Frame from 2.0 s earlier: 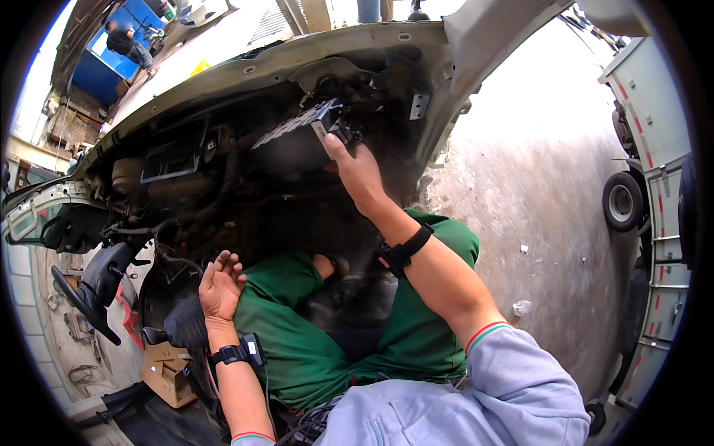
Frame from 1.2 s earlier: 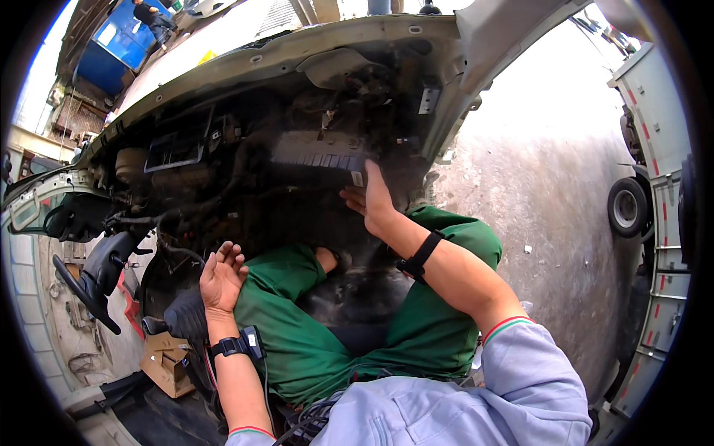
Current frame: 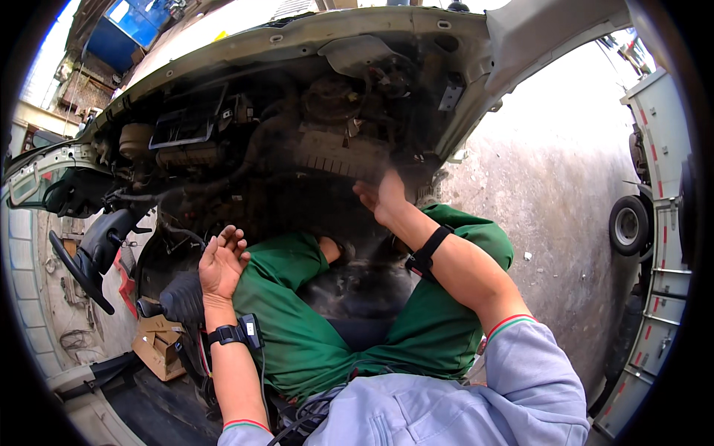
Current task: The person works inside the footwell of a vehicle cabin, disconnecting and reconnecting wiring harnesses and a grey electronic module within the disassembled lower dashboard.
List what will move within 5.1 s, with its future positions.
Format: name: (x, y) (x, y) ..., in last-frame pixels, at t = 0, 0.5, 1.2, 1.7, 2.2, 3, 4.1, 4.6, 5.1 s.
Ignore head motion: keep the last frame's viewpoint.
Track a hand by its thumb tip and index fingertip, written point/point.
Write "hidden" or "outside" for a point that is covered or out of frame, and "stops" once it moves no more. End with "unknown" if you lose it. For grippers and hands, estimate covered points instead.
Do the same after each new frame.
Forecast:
thin black wiring harness with grey connector: (353, 127) (353, 127) hidden hidden (365, 136) (381, 143) (382, 146) (389, 133) (389, 130)
left hand: (213, 238)/(232, 228) (214, 238)/(232, 228) (355, 121)/(349, 117) (364, 126)/(360, 116) (367, 131)/(362, 119) (370, 139)/(364, 122) (375, 139)/(370, 134) (382, 132)/(370, 123) (379, 128)/(368, 125)
right hand: (389, 171)/(368, 174) (391, 133)/(384, 135) (363, 138)/(358, 147) (353, 155)/(347, 154) (373, 147)/(371, 159) (401, 142)/(421, 124) (392, 138)/(412, 125) (396, 127)/(404, 128) (400, 124)/(412, 125)

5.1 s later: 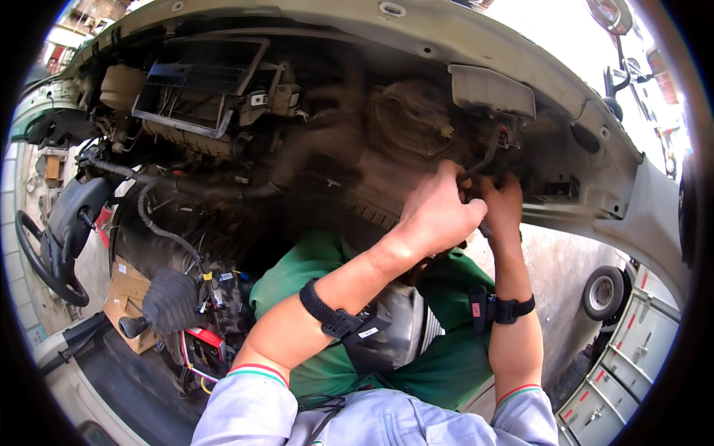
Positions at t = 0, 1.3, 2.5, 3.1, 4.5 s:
grey ribbed electronic module: (390, 192) (390, 192) (408, 203) (404, 191) (394, 207)
thick black taped wiring harness: (303, 145) (303, 145) (295, 153) (266, 131) (264, 145)
thin black wiring harness with grey connector: (467, 183) (474, 189) (459, 188) (476, 165) (440, 202)
left hand: (474, 204)/(455, 180) (480, 198)/(461, 173) (362, 127)/(377, 132) (322, 100)/(342, 118) (292, 130)/(313, 131)
right hand: (480, 180)/(489, 180) (493, 179)/(495, 177) (506, 168)/(503, 172) (526, 167)/(515, 162) (487, 199)/(478, 191)

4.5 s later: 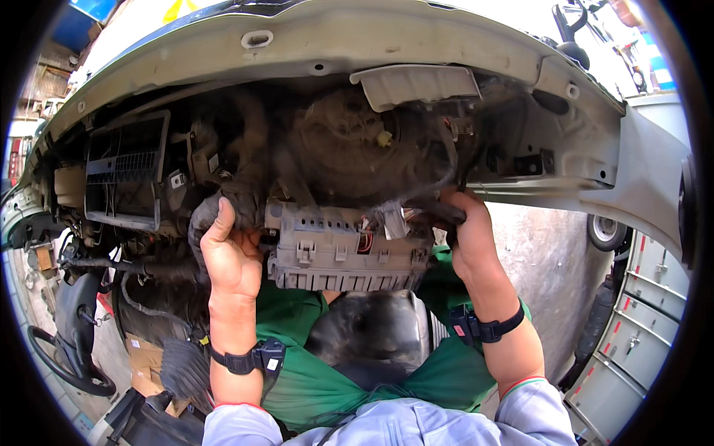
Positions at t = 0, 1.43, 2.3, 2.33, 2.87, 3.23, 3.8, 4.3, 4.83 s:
grey ribbed electronic module: (348, 245) (351, 246) (351, 244) (351, 244) (352, 240) (357, 232) (366, 227) (358, 232) (357, 226)
thick black taped wiring harness: (206, 217) (210, 218) (214, 214) (215, 214) (219, 212) (229, 208) (252, 189) (257, 218) (261, 230)
left hand: (220, 203)/(245, 191) (220, 206)/(245, 193) (226, 202)/(250, 189) (226, 202)/(250, 189) (232, 202)/(253, 188) (260, 190)/(275, 183) (290, 178)/(298, 171) (291, 213)/(300, 206) (296, 242)/(303, 241)
right hand: (453, 198)/(441, 192) (457, 186)/(444, 187) (454, 187)/(444, 187) (454, 188)/(444, 187) (453, 188)/(443, 188) (452, 170)/(439, 173) (505, 156)/(502, 140) outside outside

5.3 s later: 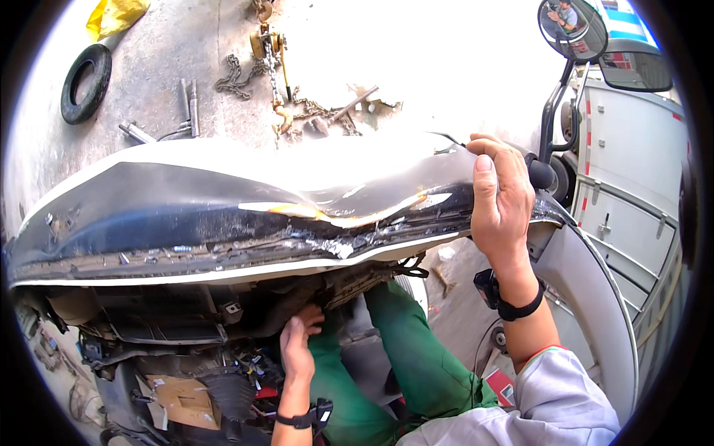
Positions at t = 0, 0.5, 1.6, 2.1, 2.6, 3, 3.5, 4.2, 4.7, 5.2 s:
grey ribbed electronic module: (355, 285) (355, 285) (355, 285) (355, 285) (355, 285) (333, 278) (336, 281) (347, 278) stops
left hand: (294, 318)/(310, 312) (83, 284)/(83, 264) unknown
right hand: (484, 162)/(480, 148) (477, 171)/(478, 159) (508, 138)/(498, 122) (484, 339)/(494, 312) (412, 270)/(405, 259) (395, 259)/(391, 247) (388, 265)/(389, 253) (397, 240)/(397, 230) (389, 224)/(392, 220) (386, 224)/(387, 224)

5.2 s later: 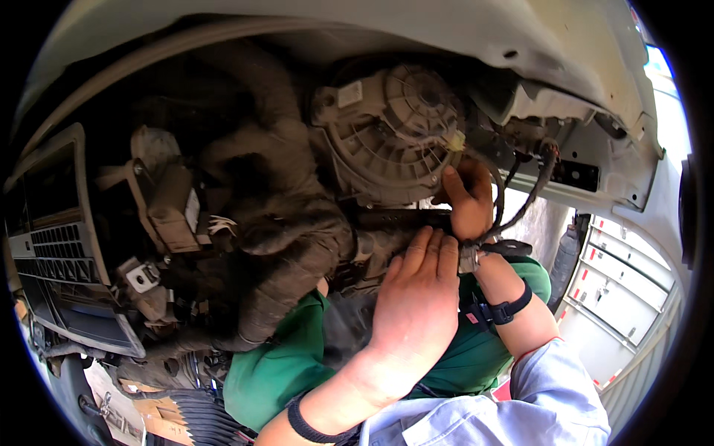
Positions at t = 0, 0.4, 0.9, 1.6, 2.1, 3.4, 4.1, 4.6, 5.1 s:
grey ribbed electronic module: (386, 248) (379, 248) (414, 257) (413, 244) (409, 240) (397, 245) stops
left hand: (451, 280)/(447, 240) (451, 277)/(450, 238) (447, 267)/(443, 230) (452, 261)/(429, 218) (446, 260)/(429, 214) (454, 291)/(445, 282) (546, 394)/(530, 386) (534, 406)/(519, 397) (522, 414)/(508, 407)
right hand: (445, 167)/(445, 170) (439, 157)/(446, 157) (433, 168)/(440, 158) (473, 201)/(471, 180) (470, 205)/(471, 182) (463, 206)/(463, 183) (452, 210)/(455, 188) (454, 205)/(453, 189) (453, 205)/(449, 190)

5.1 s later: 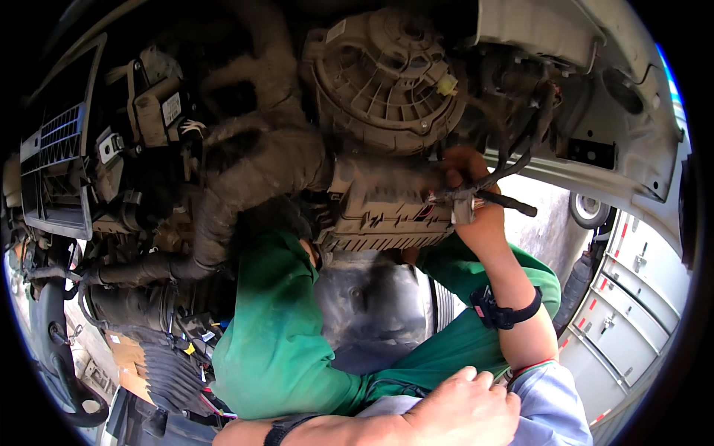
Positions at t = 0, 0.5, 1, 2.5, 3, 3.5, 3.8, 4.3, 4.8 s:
grey ribbed electronic module: (388, 205) (388, 205) (388, 205) (386, 202) (383, 212) (388, 213) (394, 215) (428, 219) (426, 239)
thick black taped wiring harness: (236, 184) (236, 184) (236, 184) (236, 184) (236, 184) (236, 184) (236, 184) (187, 196) (180, 188)
thin black wiring harness with grey connector: (462, 204) (462, 204) (462, 204) (462, 204) (462, 204) (462, 204) (465, 183) (507, 150) (513, 148)
left hand: (502, 433)/(487, 421) (510, 329)/(480, 325) (488, 325)/(479, 320) (397, 280)/(361, 288) (393, 324)/(390, 315) (385, 328)/(398, 301) (381, 324)/(390, 304) (411, 278)/(403, 268) (376, 239)/(386, 223)
right hand: (455, 175)/(452, 160) (455, 177)/(452, 162) (464, 185)/(456, 163) (410, 237)/(414, 175) (417, 240)/(428, 186) (408, 190)/(417, 159) (417, 161)/(428, 158) (465, 146)/(451, 121) (472, 137)/(479, 141)

